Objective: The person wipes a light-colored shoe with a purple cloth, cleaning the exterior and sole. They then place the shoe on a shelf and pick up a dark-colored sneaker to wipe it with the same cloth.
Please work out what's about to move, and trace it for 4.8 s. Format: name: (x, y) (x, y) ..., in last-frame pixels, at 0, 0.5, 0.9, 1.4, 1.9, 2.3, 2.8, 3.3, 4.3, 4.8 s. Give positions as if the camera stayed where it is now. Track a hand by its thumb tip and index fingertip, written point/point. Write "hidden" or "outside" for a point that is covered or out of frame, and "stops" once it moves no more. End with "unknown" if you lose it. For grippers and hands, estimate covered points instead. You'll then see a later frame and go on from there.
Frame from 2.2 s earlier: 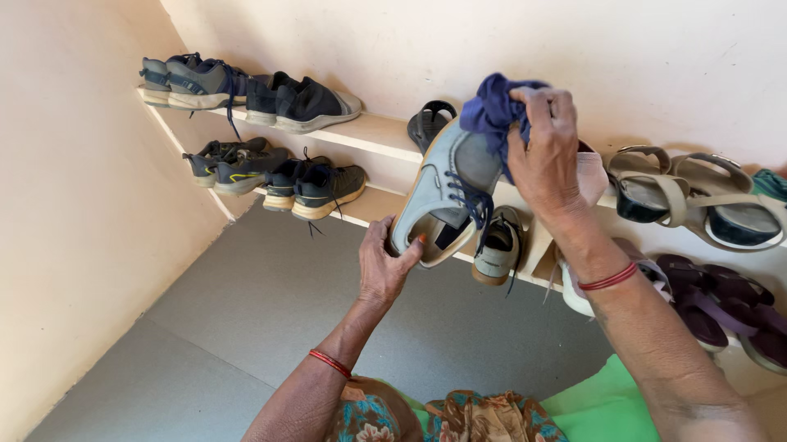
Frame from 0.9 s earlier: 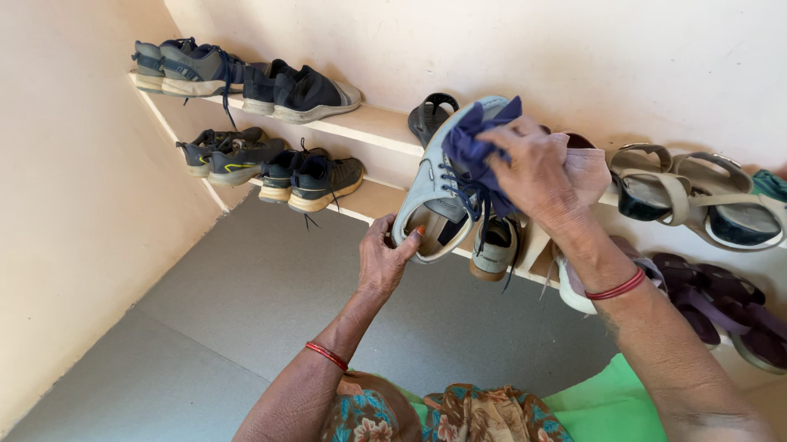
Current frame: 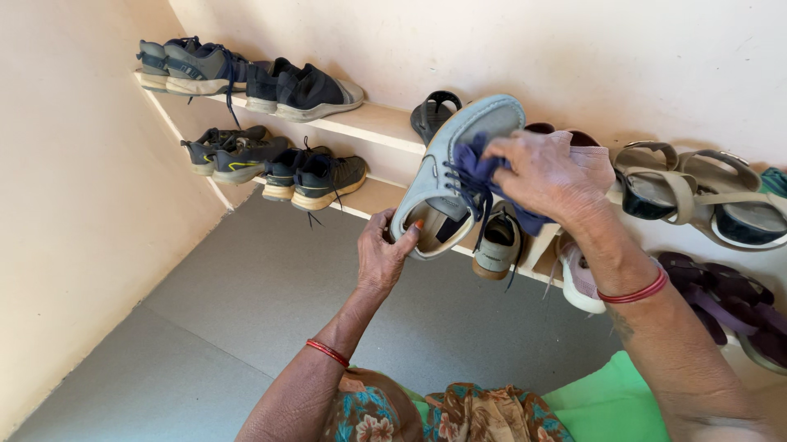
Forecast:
light gray-blue lace-up shoe: (449, 179) (446, 182) (448, 180) (448, 179) (448, 160) (439, 139) (450, 137) (396, 149) (409, 225) (410, 265)
purple cloth: (484, 169) (477, 147) (483, 156) (489, 158) (438, 200) (409, 217) (421, 214) (413, 222) (437, 225) (439, 265)
left hand: (417, 226)/(398, 215) (416, 224)/(403, 220) (416, 221)/(403, 221) (412, 216)/(413, 231) (394, 208)/(404, 216) (406, 203)/(424, 200) (398, 194)/(433, 197) (424, 212)/(427, 205) (424, 216)/(445, 253) (432, 269)/(438, 296)
right hand: (501, 179)/(493, 171) (488, 155)/(480, 139) (504, 155)/(495, 141) (516, 155)/(499, 135) (467, 197)/(450, 178) (440, 243)/(428, 222) (449, 241)/(430, 196) (447, 241)/(418, 210) (458, 233)/(446, 207) (458, 267)/(442, 252)

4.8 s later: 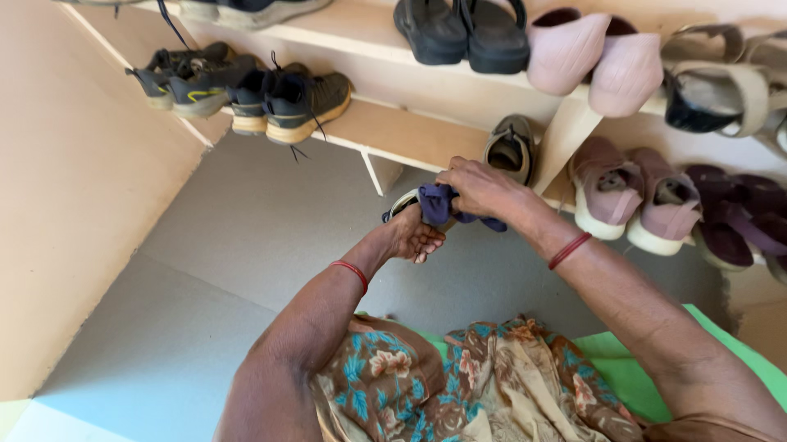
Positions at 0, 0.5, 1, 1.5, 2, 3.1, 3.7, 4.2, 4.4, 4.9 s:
light gray-blue lace-up shoe: (407, 204) (409, 273) (386, 245) (396, 271) (377, 255) (390, 247) stops
purple cloth: (439, 204) (421, 253) (408, 242) (396, 216) (387, 196) (418, 209) (431, 219) (432, 220) (412, 195) (417, 206)
left hand: (433, 206)/(441, 237) (412, 254)/(410, 275) (417, 268)/(412, 261) (402, 237)/(406, 234) (393, 221)/(400, 215) (410, 227)/(418, 220) (419, 230)/(410, 232) (419, 233)/(410, 234) (409, 223)/(416, 217) (414, 230)/(413, 231)
right hand: (461, 204)/(442, 187) (435, 251)/(423, 239) (422, 246)/(415, 232) (404, 222)/(402, 210) (396, 199)/(398, 193) (422, 185)/(429, 187) (429, 185)/(433, 186) (430, 187)/(434, 189) (416, 193)/(426, 190) (422, 191)/(429, 188)

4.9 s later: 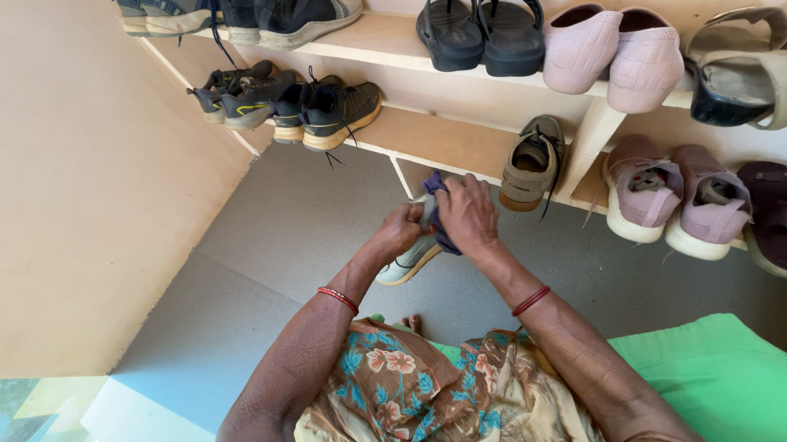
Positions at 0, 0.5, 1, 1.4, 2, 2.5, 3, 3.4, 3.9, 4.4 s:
light gray-blue lace-up shoe: (413, 248) (413, 247) (417, 247) (408, 241) (409, 222) (411, 219) (410, 194) (414, 202) (417, 228) (412, 234)
purple cloth: (435, 206) (431, 196) (426, 180) (422, 179) (420, 195) (425, 196) (421, 216) (419, 237) (420, 198) (423, 197)
left hand: (433, 230)/(433, 231) (430, 217)/(438, 212) (390, 161)/(416, 198) (372, 162)/(399, 207) (358, 161)/(417, 182) (369, 162)/(422, 184) (353, 163)/(413, 173) (363, 161)/(413, 176) (374, 163)/(421, 179) (387, 169)/(431, 196)
right hand: (439, 192)/(447, 189) (436, 188)/(445, 184) (429, 191)/(436, 182) (425, 197)/(431, 185) (424, 210)/(429, 194) (429, 204)/(437, 191) (420, 222)/(429, 206) (423, 247)/(421, 229) (421, 210)/(427, 198) (425, 189)/(433, 180)

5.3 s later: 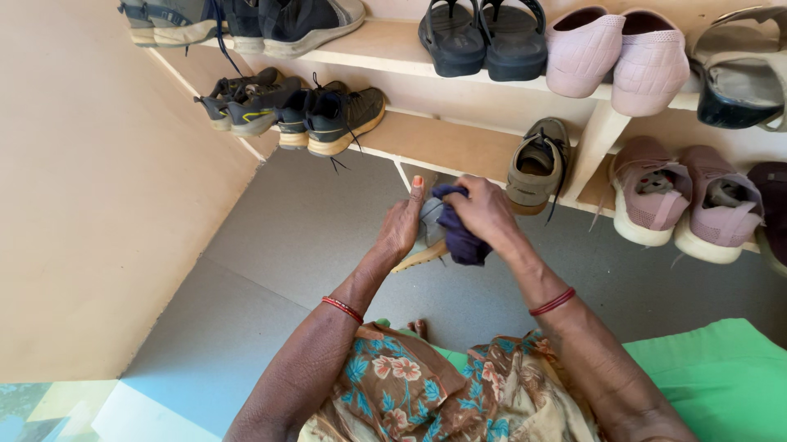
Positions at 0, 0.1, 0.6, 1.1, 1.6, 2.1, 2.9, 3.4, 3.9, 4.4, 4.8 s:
light gray-blue lace-up shoe: (429, 230) (426, 232) (427, 230) (426, 226) (422, 224) (417, 227) (418, 224) (416, 226) (414, 239) (407, 239) (406, 231)
purple cloth: (459, 231) (453, 232) (458, 229) (457, 222) (452, 217) (447, 213) (455, 227) (447, 222) (422, 201) (417, 216) (415, 218)
left hand: (418, 181)/(421, 224) (419, 181)/(426, 212) (411, 180)/(428, 214) (404, 176)/(427, 212) (392, 173)/(419, 198) (385, 171)/(417, 199) (387, 170)/(418, 206) (388, 171)/(415, 198) (363, 170)/(420, 199) (358, 167)/(417, 190) (357, 172)/(406, 192)
right hand: (448, 196)/(450, 196) (443, 194)/(451, 188) (447, 189)/(450, 187) (448, 190)/(445, 193) (445, 186)/(441, 191) (441, 184)/(437, 185) (442, 192)/(439, 194) (433, 193)/(435, 184) (431, 192)/(434, 181) (427, 204)/(426, 183) (421, 202)/(424, 180)

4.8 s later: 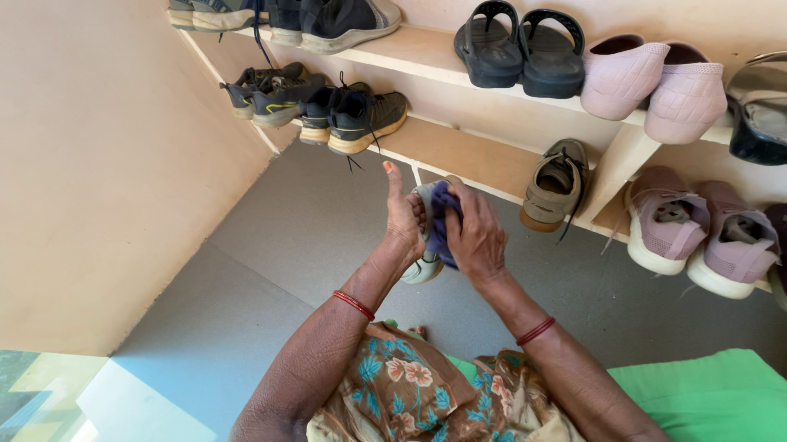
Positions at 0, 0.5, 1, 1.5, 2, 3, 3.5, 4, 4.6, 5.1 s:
light gray-blue lace-up shoe: (427, 233) (430, 220) (437, 220) (436, 225) (431, 233) (445, 250) (447, 253) (454, 238) (459, 236) (451, 228)
purple cloth: (441, 221) (445, 228) (455, 233) (458, 221) (448, 216) (467, 232) (465, 229) (477, 231) stops
left hand: (388, 170)/(430, 195) (385, 165)/(436, 194) (396, 164)/(428, 199) (402, 164)/(438, 200) (409, 173)/(436, 193) (443, 187)/(457, 226) (447, 187)/(457, 212) (442, 188)/(460, 222) (446, 185)/(457, 209) (424, 172)/(436, 191)
right hand: (449, 206)/(455, 184) (455, 213)/(463, 201) (468, 213)/(473, 207) (470, 201)/(478, 197) (452, 204)/(461, 201) (469, 197)/(473, 203) (465, 195)/(474, 198) (471, 196)/(475, 206) (475, 200)/(476, 202) (482, 202)/(476, 206)

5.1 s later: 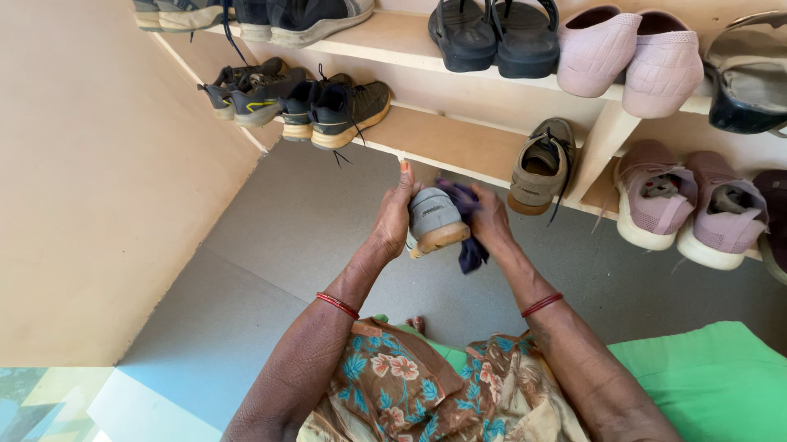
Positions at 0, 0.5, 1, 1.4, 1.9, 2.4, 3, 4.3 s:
light gray-blue lace-up shoe: (434, 222) (426, 216) (420, 216) (413, 216) (412, 221) (411, 225) (416, 221) (415, 204)
purple cloth: (467, 221) (459, 231) (455, 228) (447, 197) (439, 213) (433, 208) (422, 200) (414, 240)
left hand: (400, 168)/(417, 185) (384, 156)/(413, 180) (386, 163)/(400, 171) (383, 163)/(393, 171) (387, 168)/(398, 180) (390, 172)/(405, 187) (373, 167)/(426, 186) (352, 165)/(410, 182)
right hand: (464, 193)/(459, 198) (459, 211)/(454, 191) (457, 196)/(453, 195) (451, 177)/(450, 169) (442, 189)/(448, 183) (428, 192)/(436, 189) (417, 208)/(426, 201) (421, 229)/(425, 218)

